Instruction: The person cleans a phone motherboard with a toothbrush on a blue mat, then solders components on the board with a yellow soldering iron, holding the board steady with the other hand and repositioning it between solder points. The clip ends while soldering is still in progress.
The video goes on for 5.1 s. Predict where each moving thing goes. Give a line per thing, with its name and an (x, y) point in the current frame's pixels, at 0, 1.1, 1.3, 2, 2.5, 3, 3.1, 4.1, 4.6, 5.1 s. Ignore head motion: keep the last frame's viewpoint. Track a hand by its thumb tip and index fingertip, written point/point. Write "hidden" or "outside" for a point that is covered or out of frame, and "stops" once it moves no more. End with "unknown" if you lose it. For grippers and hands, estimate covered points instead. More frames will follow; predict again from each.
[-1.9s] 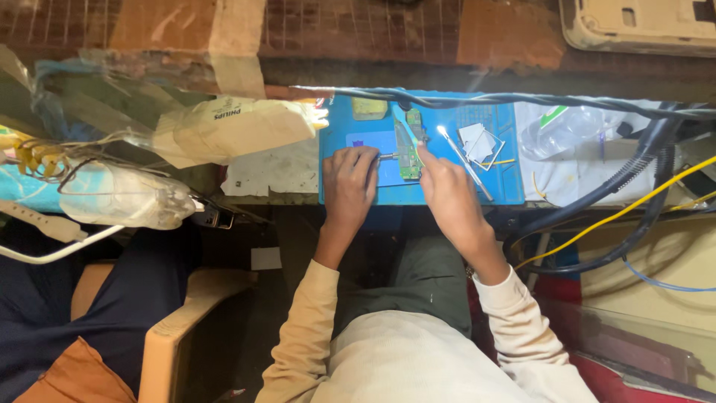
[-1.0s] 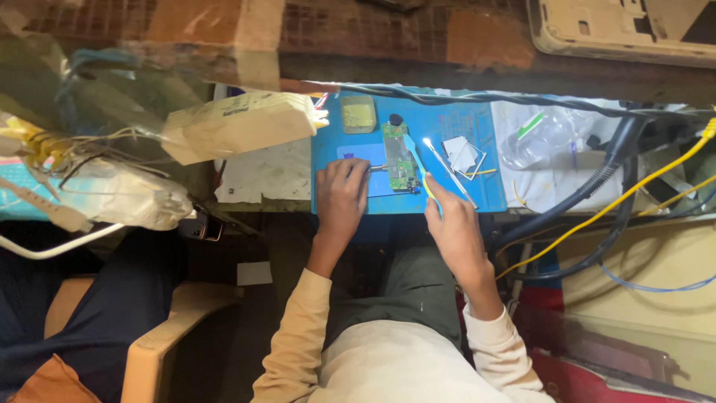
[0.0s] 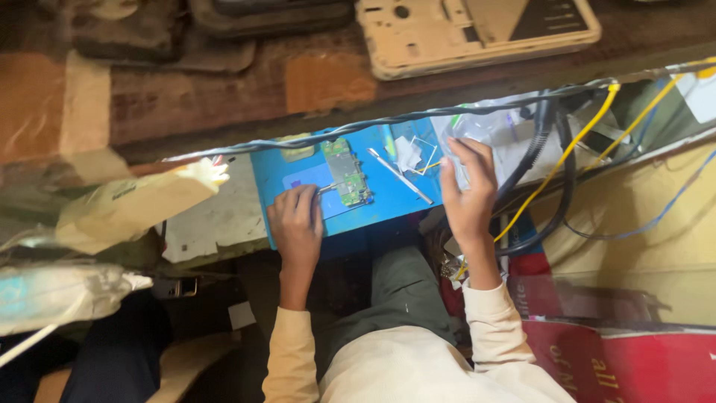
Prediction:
yellow soldering iron: hidden (558, 180) (486, 211) (382, 195) (385, 157) (357, 139) (357, 138) (487, 219) (464, 225) (456, 221)
left hand: (316, 202)/(313, 188) (503, 257)/(504, 230) (492, 251)/(492, 240) (411, 236)/(402, 219) (303, 211)/(299, 198) (300, 204)/(292, 193) stops
right hand: (447, 162)/(452, 141) (573, 254)/(571, 250) (493, 260)/(503, 257) (402, 262)/(387, 227) (392, 161)/(394, 150) (352, 139)/(357, 132) (351, 139)/(356, 132) (510, 209)/(494, 210) (469, 226)/(472, 217) (449, 218)/(458, 212)

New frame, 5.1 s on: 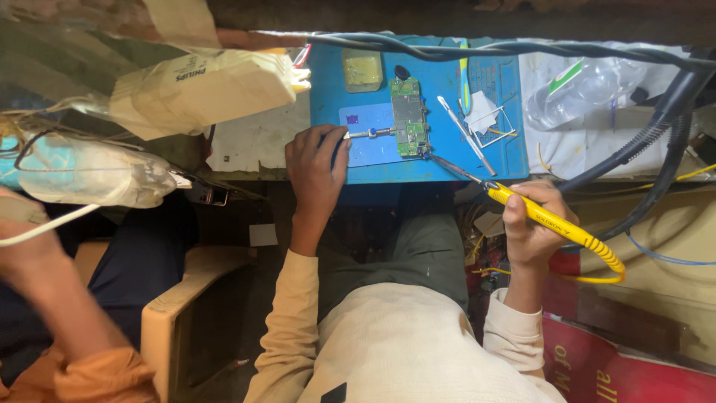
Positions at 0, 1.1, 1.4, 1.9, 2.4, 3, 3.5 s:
yellow soldering iron: (517, 201) (517, 195) (517, 194) (518, 192) (520, 191) (551, 207) (544, 210)
left hand: (347, 142)/(343, 130) (428, 182)/(422, 160) (429, 181)/(421, 159) (434, 179)/(428, 160) (430, 162)/(427, 162) (424, 159)/(423, 159) (423, 159)/(422, 160)
right hand: (512, 197)/(521, 192) (506, 187)/(517, 182) (503, 186)/(515, 183) (506, 184)/(519, 184) (506, 186)/(520, 181) (550, 205)/(558, 198) (541, 207)/(549, 198)

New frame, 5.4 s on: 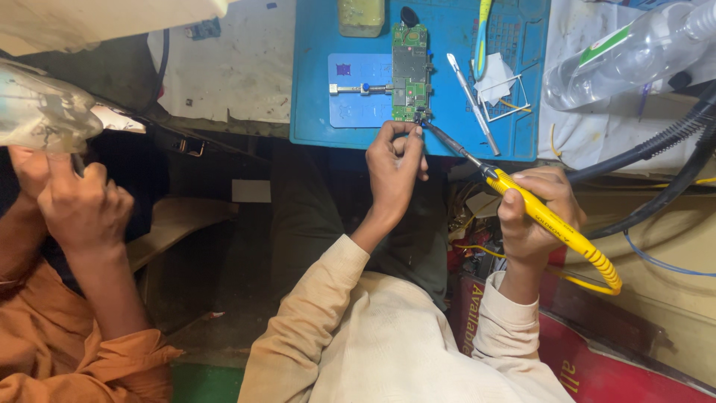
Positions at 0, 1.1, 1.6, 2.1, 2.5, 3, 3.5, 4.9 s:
right hand: (507, 189)/(522, 179) (500, 181)/(511, 185) (501, 181)/(512, 181) (513, 187)/(525, 185) (506, 183)/(517, 182) (496, 178)/(511, 180) (504, 187)/(516, 183) (505, 186)/(518, 182)

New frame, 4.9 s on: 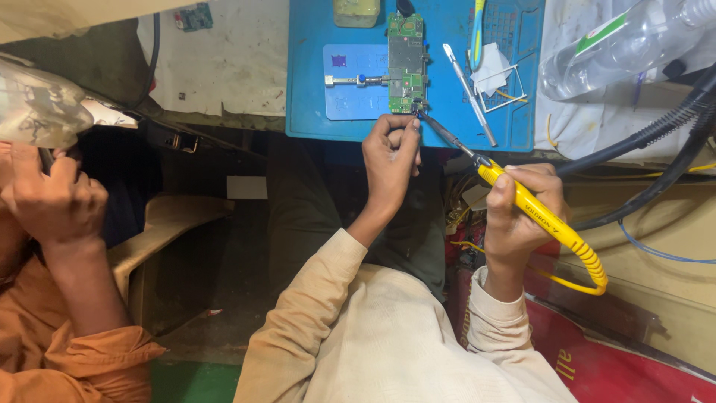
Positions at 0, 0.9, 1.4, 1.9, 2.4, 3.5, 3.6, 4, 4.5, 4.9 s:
yellow soldering iron: (510, 187) (516, 177) (517, 176) (519, 183) (517, 180) (512, 174) (515, 173) (524, 179) (547, 188) (559, 202)
left hand: (417, 124)/(416, 127) (352, 90)/(347, 67) (353, 85)/(349, 78) (352, 86)/(349, 77) (352, 87)/(349, 77) (351, 87)/(348, 77) (352, 88)/(349, 78) (350, 87)/(348, 78) (350, 92)/(346, 70) (349, 95)/(347, 77)
right hand: (502, 176)/(514, 172) (505, 161)/(513, 170) (509, 158)/(518, 166) (511, 168)/(520, 174) (508, 165)/(518, 172) (498, 158)/(507, 166) (503, 157)/(512, 165) (517, 166)/(526, 171) (566, 191)/(566, 178) (580, 211)/(568, 193)

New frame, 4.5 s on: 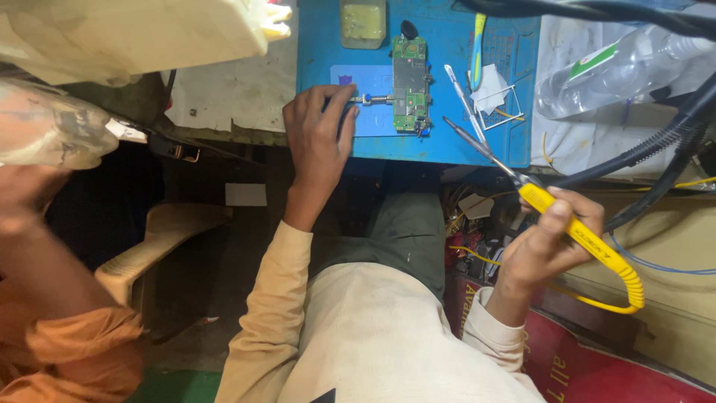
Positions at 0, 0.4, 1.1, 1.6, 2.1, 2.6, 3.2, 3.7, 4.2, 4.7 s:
yellow soldering iron: (544, 204) (554, 216) (518, 189) (509, 172) (503, 176) (470, 155) (479, 142) (478, 142) (478, 142) (474, 152)
green phone motherboard: (411, 85) (411, 85) (411, 85) (405, 106) (412, 116) stops
blue board holder with metal screw: (367, 100) (367, 100) (367, 100) (364, 125) stops
left hand: (355, 109)/(352, 88) (353, 111)/(352, 94) (359, 111)/(355, 101) (359, 130)/(354, 125) (361, 130)/(359, 119) (366, 132)/(364, 120) stops
right hand: (562, 207)/(561, 194) (574, 225)/(562, 207) (524, 195)/(524, 171) (496, 169)/(513, 153) (498, 170)/(508, 157) (452, 140)/(466, 128) (456, 130)/(470, 118) (456, 127)/(469, 117) (454, 127)/(468, 118) (451, 140)/(465, 129)

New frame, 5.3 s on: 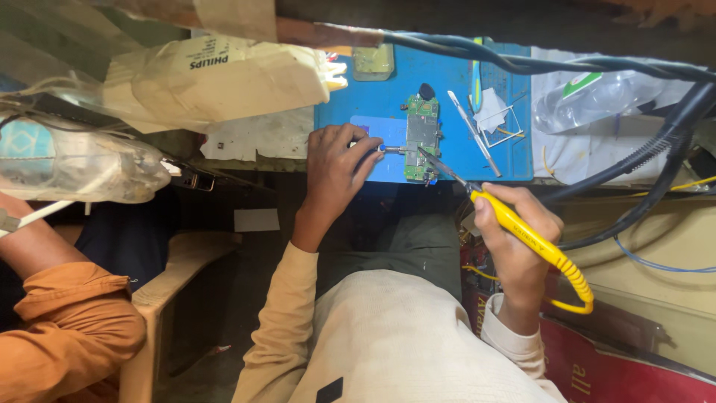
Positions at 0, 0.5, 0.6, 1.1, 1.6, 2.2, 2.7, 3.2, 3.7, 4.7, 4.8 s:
yellow soldering iron: (500, 213) (501, 231) (506, 231) (494, 215) (499, 217) (492, 229) (488, 227) (494, 236) stops
green phone motherboard: (422, 139) (422, 139) (422, 139) (422, 139) (419, 129) (420, 122) stops
blue board holder with metal screw: (381, 149) (381, 149) (381, 149) (381, 149) (380, 143) (380, 134) stops
right hand: (482, 200)/(490, 187) (483, 219)/(493, 207) (485, 215)/(495, 204) (475, 204)/(485, 194) (479, 207)/(489, 196) (471, 215)/(481, 204) (468, 214)/(479, 203) (475, 221)/(484, 210) stops

